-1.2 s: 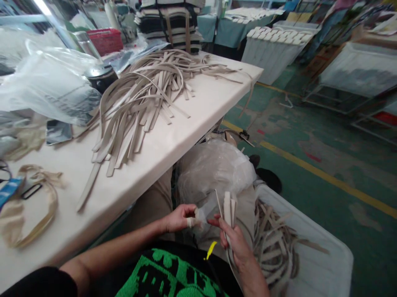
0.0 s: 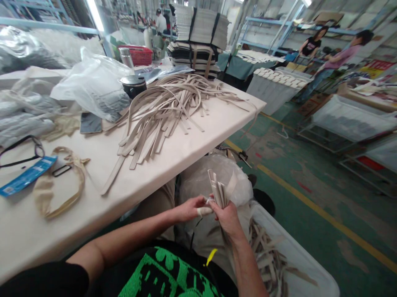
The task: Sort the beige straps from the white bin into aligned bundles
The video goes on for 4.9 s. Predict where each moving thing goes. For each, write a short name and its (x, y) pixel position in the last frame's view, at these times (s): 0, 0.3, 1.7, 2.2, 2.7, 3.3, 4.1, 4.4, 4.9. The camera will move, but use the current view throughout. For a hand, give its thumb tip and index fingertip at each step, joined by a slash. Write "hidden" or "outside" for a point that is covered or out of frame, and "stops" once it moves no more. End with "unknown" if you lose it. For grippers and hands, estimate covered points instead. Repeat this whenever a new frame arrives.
bundle of beige straps: (220, 195) (235, 192) (232, 185) (241, 190) (228, 225) (220, 217) (221, 214) (226, 217) (217, 212)
clear plastic sleeve: (208, 204) (215, 208) (209, 209) (196, 199) (196, 192) (200, 199) (198, 193) (196, 195) (198, 199)
single beige strap: hidden hidden hidden hidden (208, 218) (206, 212) (205, 207) (208, 211) (204, 206)
left hand: (211, 210)/(211, 208) (209, 216)/(206, 221) (200, 222)/(200, 226) (198, 200)/(196, 206) (197, 188)/(198, 193) (205, 202)/(204, 208) (207, 205)/(209, 212) (204, 202)/(206, 208) (206, 207)/(208, 214)
right hand: (210, 200)/(211, 197) (223, 194)/(224, 192) (220, 188)/(221, 186) (229, 190)/(228, 189) (216, 227)/(216, 234) (212, 218)/(210, 220) (214, 218)/(213, 213) (216, 218)/(214, 212) (211, 215)/(211, 207)

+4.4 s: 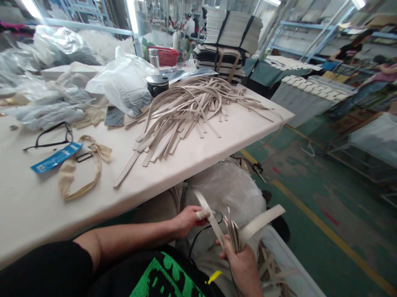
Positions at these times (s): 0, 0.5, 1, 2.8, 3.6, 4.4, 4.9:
bundle of beige straps: (234, 236) (224, 228) (228, 231) (292, 275) (238, 223) outside outside
clear plastic sleeve: (203, 204) (205, 209) (206, 209) (205, 235) (218, 223) outside hidden
single beige strap: (214, 224) (211, 218) (213, 223) (207, 245) (218, 217) outside hidden
left hand: (212, 214)/(213, 220) (213, 220)/(214, 227) (213, 215)/(214, 222) (204, 192)/(204, 188) (228, 212)/(226, 217) (216, 246)/(222, 241) (200, 238)/(206, 230)
right hand: (222, 234)/(221, 227) (217, 230)/(217, 220) (216, 230)/(217, 220) (257, 269)/(249, 272) (228, 220)/(222, 225) outside outside

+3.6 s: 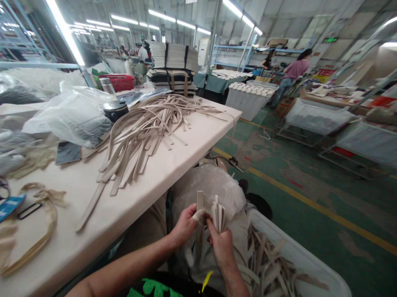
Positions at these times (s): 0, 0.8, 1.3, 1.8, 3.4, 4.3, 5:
bundle of beige straps: (218, 217) outside outside (247, 237) (233, 237) (237, 231) hidden
clear plastic sleeve: (200, 224) outside hidden hidden hidden hidden hidden
clear plastic sleeve: hidden hidden hidden hidden hidden (196, 224) (189, 232)
single beige strap: (200, 219) outside hidden hidden hidden hidden hidden
left hand: (205, 211)/(206, 216) (206, 249)/(211, 241) (193, 250)/(197, 239) (195, 235)/(197, 227) (198, 216)/(198, 219) (190, 221)/(191, 229) (191, 234)/(190, 244)
right hand: (208, 219)/(207, 226) (313, 267)/(312, 269) outside (238, 238)/(236, 239) (229, 233)/(232, 238) (229, 231)/(228, 235) unknown

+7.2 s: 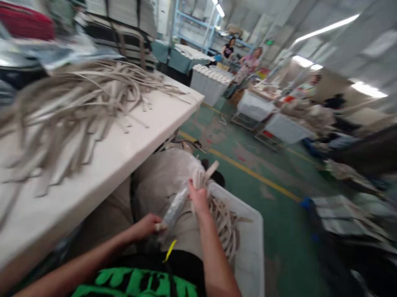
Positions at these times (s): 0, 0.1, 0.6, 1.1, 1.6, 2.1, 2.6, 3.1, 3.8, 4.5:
bundle of beige straps: (200, 181) (200, 181) (179, 200) (176, 193) (179, 207) (176, 202) (177, 208) (179, 203) (182, 211) (181, 216)
clear plastic sleeve: (175, 210) (175, 204) (164, 210) (161, 205) (156, 194) (159, 197) (152, 194) (149, 191) stops
single beige strap: hidden hidden hidden hidden (167, 213) (166, 207) (162, 206) (160, 202) (160, 205) (161, 208)
left hand: (174, 223)/(164, 232) (168, 217)/(162, 224) (166, 207)/(166, 214) (166, 208)/(163, 216) (159, 190)/(160, 196) (163, 198)/(164, 203) (160, 198)/(162, 203) (160, 200)/(164, 204) (161, 203)/(168, 205) (159, 199)/(164, 201)
right hand: (189, 180)/(190, 182) (188, 181)/(188, 183) (173, 204)/(169, 212) (172, 197)/(168, 204) (170, 210)/(168, 226) (168, 204)/(167, 221) (167, 213)/(168, 213) (167, 208)/(172, 200) (172, 210)/(174, 202) (170, 217)/(169, 204)

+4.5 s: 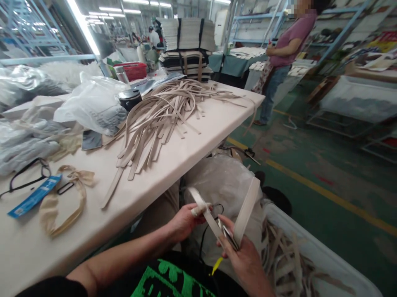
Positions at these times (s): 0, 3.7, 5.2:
bundle of beige straps: (231, 237) (230, 207) (223, 215)
clear plastic sleeve: (198, 200) (213, 205) (208, 206)
single beige strap: (209, 219) (216, 200) (208, 205)
left hand: (209, 209)/(213, 213) (210, 209)/(222, 201) (211, 212)/(222, 213)
right hand: (219, 233)/(217, 217) (214, 210)/(217, 225) (211, 213)/(210, 220)

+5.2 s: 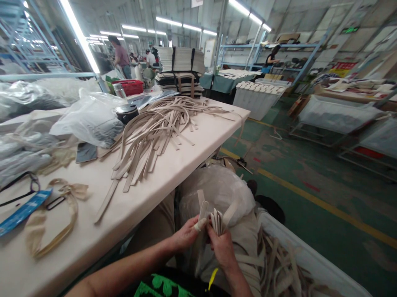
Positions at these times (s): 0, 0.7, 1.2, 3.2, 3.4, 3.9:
bundle of beige straps: (218, 224) (232, 222) (247, 220) hidden (235, 213) (211, 226)
clear plastic sleeve: (202, 214) (201, 219) (209, 235) (189, 228) (190, 234) (196, 233)
single beige strap: (202, 214) (202, 218) (216, 227) (189, 220) (193, 223) (195, 224)
left hand: (206, 221)/(216, 222) (204, 221)/(209, 231) (211, 239)/(211, 252) (196, 197)/(197, 200) (204, 207)/(204, 213) (204, 207)/(206, 210)
right hand: (206, 222)/(206, 230) (220, 218)/(220, 212) (230, 215)/(227, 212) unknown

